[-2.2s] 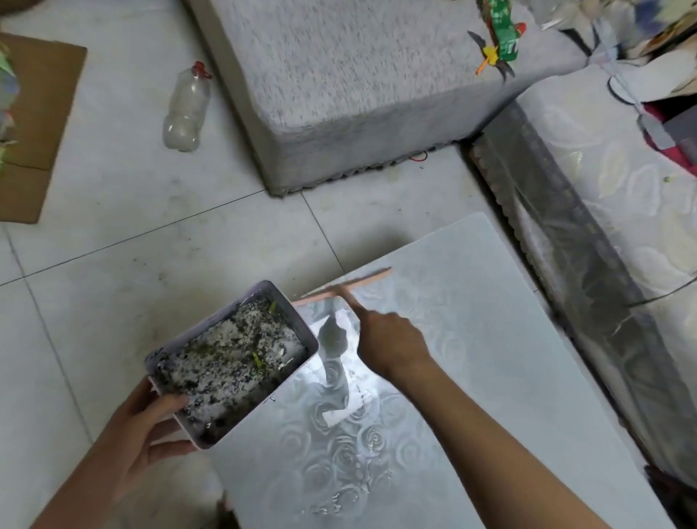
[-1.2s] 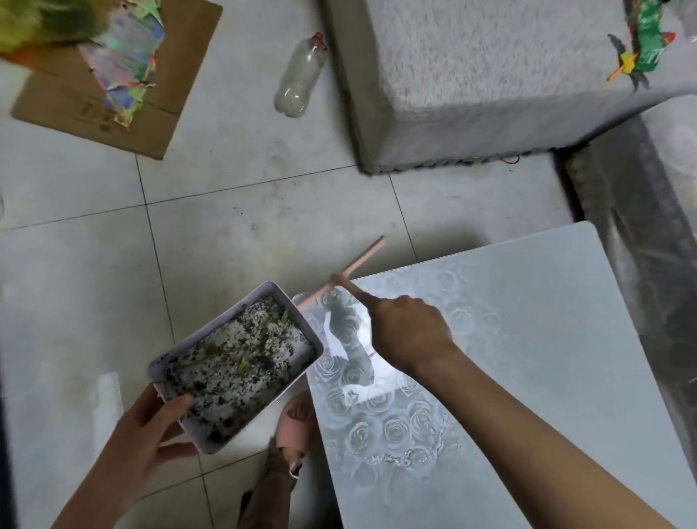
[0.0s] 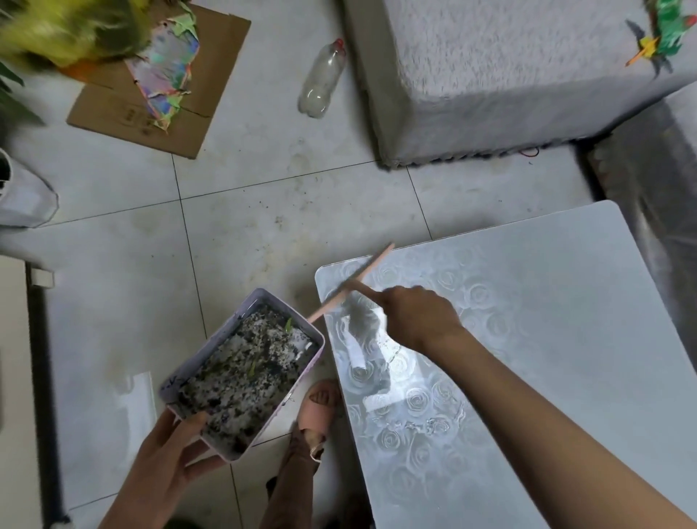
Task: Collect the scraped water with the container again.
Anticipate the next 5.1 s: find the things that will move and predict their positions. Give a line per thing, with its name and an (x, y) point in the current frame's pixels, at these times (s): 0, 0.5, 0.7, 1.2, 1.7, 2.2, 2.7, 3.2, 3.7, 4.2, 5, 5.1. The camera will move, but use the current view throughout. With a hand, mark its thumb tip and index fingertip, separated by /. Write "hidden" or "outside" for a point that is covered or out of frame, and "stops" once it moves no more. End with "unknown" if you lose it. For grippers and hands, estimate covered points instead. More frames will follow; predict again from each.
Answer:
purple rectangular container: (242, 374) (267, 422) (271, 442) (274, 448) (307, 417) (311, 418) (312, 425) (310, 422) (302, 396) (303, 385) (296, 360) (296, 360)
pink squeegee: (355, 285) (403, 329) (410, 357) (504, 458) (489, 416) (461, 411) (430, 408) (485, 389) (359, 396) (402, 375) (336, 338) (329, 342)
left hand: (204, 417)/(205, 391) (230, 471)/(236, 446) (232, 493)/(236, 465) (266, 508)/(259, 482) (318, 459)/(321, 447) (331, 463)/(318, 464) (334, 468)/(330, 476) (331, 466)/(322, 465) (327, 439)/(316, 425) (327, 428)/(314, 420) (319, 401)/(310, 398) (319, 400)/(309, 403)
right hand: (394, 306)/(368, 285) (432, 358)/(434, 347) (462, 412)/(454, 390) outside/(584, 516) (563, 446)/(549, 438) (538, 422)/(527, 412) (497, 416)/(486, 410) (567, 436)/(561, 419) (442, 389)/(422, 383) (473, 380)/(459, 372) (406, 338)/(381, 324) (426, 358)/(389, 341)

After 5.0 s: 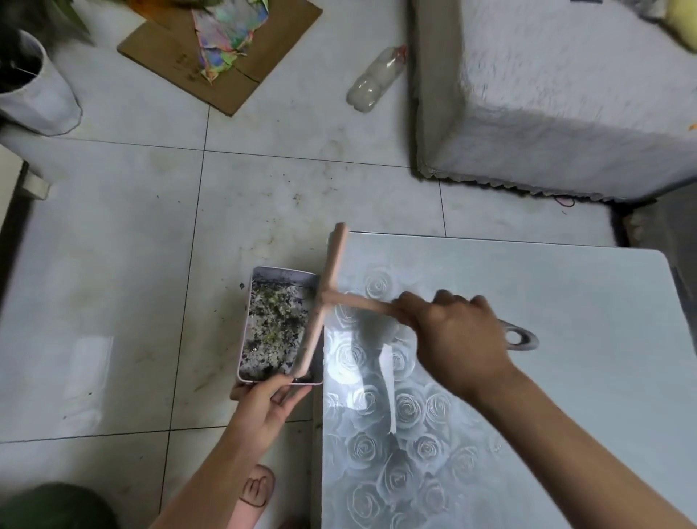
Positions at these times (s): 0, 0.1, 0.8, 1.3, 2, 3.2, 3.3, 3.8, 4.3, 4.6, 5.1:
purple rectangular container: (281, 325) (280, 325) (277, 313) (284, 322) (278, 336) (280, 337) (277, 342) (265, 400) (277, 437) (279, 433) (281, 418)
pink squeegee: (338, 298) (329, 297) (322, 291) (373, 295) (319, 283) (331, 254) (351, 279) outside (416, 500) outside (371, 426)
left hand: (294, 380)/(285, 372) (293, 379)/(283, 377) (292, 369)/(283, 364) (294, 376)/(289, 363) (290, 393)/(279, 383) (289, 395)/(287, 373) (284, 401)/(278, 382) (267, 461)/(259, 442) (282, 498)/(272, 486) (282, 493)/(266, 486) (283, 480)/(278, 466)
right hand: (421, 317)/(394, 296) (442, 344)/(402, 314) (402, 294)/(379, 278) (450, 346)/(432, 325) (387, 340)/(373, 318) (376, 323)/(376, 322) (397, 358)/(396, 358) outside outside outside (444, 486)/(447, 477)

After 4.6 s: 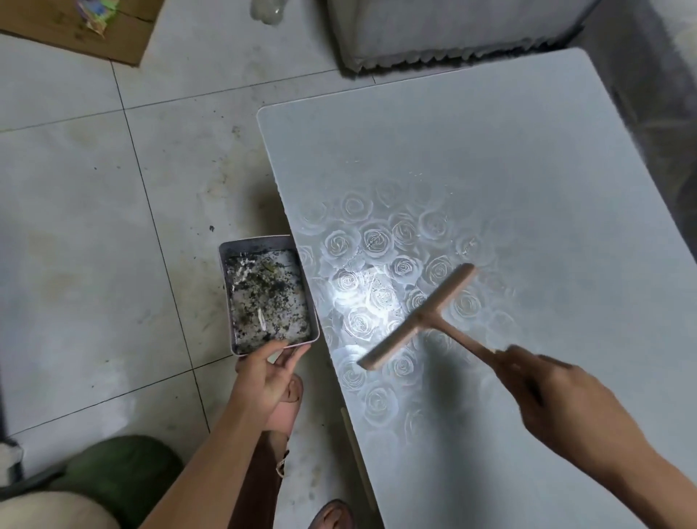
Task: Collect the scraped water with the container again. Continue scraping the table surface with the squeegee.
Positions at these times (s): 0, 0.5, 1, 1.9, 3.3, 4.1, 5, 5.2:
purple rectangular container: (269, 296) (268, 286) (245, 272) outside outside hidden hidden hidden
pink squeegee: (432, 320) (328, 223) (276, 183) outside hidden (3, 348) (336, 116) (325, 76)
left hand: (289, 342)/(272, 337) (287, 333)/(279, 323) (267, 322)/(256, 315) outside outside outside (266, 139)/(276, 133) (262, 97)/(272, 95)
right hand: (497, 373)/(506, 381) (398, 241)/(402, 240) (333, 228)/(333, 227) outside unknown

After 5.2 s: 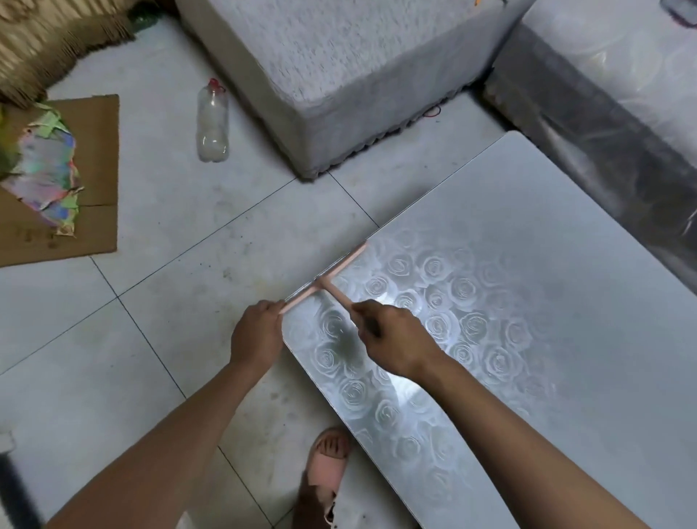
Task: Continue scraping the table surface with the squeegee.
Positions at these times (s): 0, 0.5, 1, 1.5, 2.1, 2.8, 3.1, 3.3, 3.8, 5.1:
pink squeegee: (328, 286) (386, 365) (354, 309) (313, 294) (303, 292) (320, 305) (321, 311) (344, 323) (354, 335) (353, 325)
left hand: (274, 313)/(279, 298) (343, 387)/(351, 365) (312, 335)/(317, 325) (260, 314)/(260, 296) (256, 318)/(264, 308) (250, 318)/(258, 321) (256, 327)/(263, 315) (259, 336)/(263, 307) (253, 386)/(266, 358) (329, 331)/(324, 309)
right hand: (359, 316)/(352, 304) (433, 417)/(410, 385) (393, 347)/(387, 352) (346, 320)/(343, 314) (349, 315)/(350, 314) (359, 318)/(362, 324) (368, 336)/(370, 338) (377, 342)/(371, 334) (399, 367)/(384, 347) (397, 387)/(383, 355)

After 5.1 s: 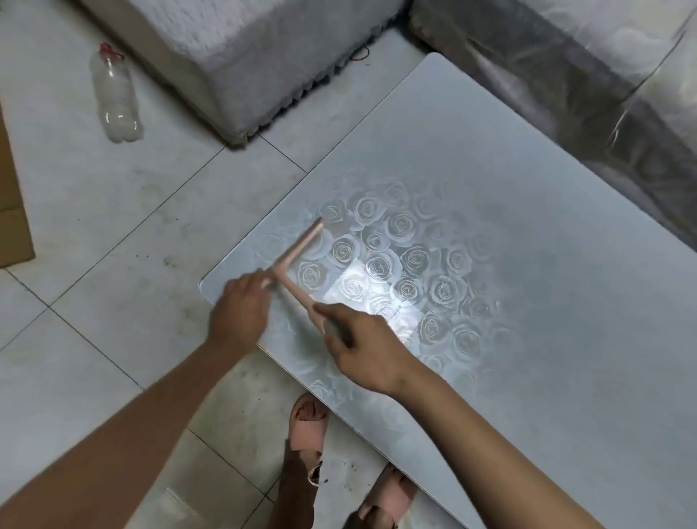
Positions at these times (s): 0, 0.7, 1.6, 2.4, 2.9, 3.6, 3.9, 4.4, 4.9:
pink squeegee: (283, 278) (403, 360) (462, 392) (499, 404) (399, 408) (461, 428) (537, 448) (423, 325) (306, 184)
left hand: (265, 292)/(258, 271) (375, 369)/(376, 350) (423, 387)/(422, 377) (453, 397)/(454, 386) (371, 409)/(367, 406) (439, 426)/(434, 420) (504, 436)/(493, 428) (390, 316)/(382, 310) (286, 193)/(286, 192)
right hand: (328, 329)/(312, 300) (477, 431)/(453, 402) (538, 456)/(511, 430) (579, 478)/(551, 452) (467, 471)/(440, 438) (551, 491)/(519, 458) (643, 528)/(604, 492) (492, 374)/(467, 347) (348, 209)/(331, 190)

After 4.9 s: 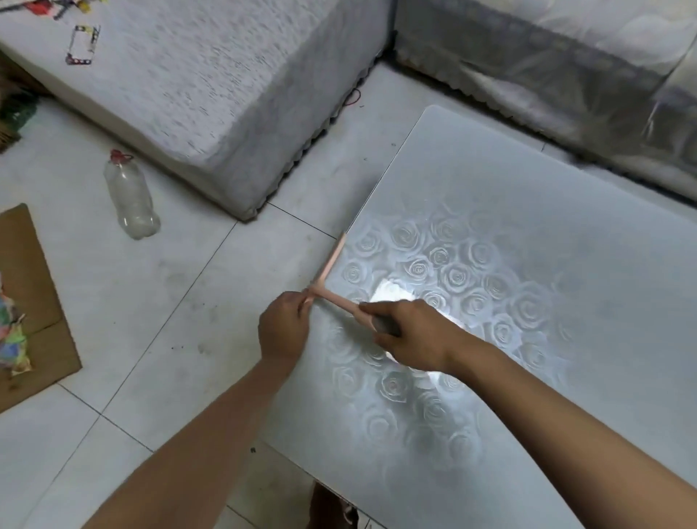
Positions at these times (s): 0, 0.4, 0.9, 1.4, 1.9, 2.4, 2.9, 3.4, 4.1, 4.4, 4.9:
pink squeegee: (323, 292) (424, 335) (382, 311) (357, 304) (404, 309) (492, 336) (596, 458) (602, 457) outside outside outside
left hand: (304, 298)/(305, 293) (413, 350)/(412, 344) (373, 330)/(373, 326) (340, 317)/(342, 314) (381, 316)/(381, 315) (461, 335)/(461, 331) (556, 445)/(550, 440) (564, 447)/(560, 441) outside/(584, 501) outside/(562, 516) outside/(529, 522)
right hand: (374, 327)/(352, 303) (509, 401)/(470, 348) (456, 366)/(425, 333) (419, 348)/(394, 327) (471, 357)/(454, 348) (571, 410)/(544, 392) outside/(666, 528) outside outside outside outside

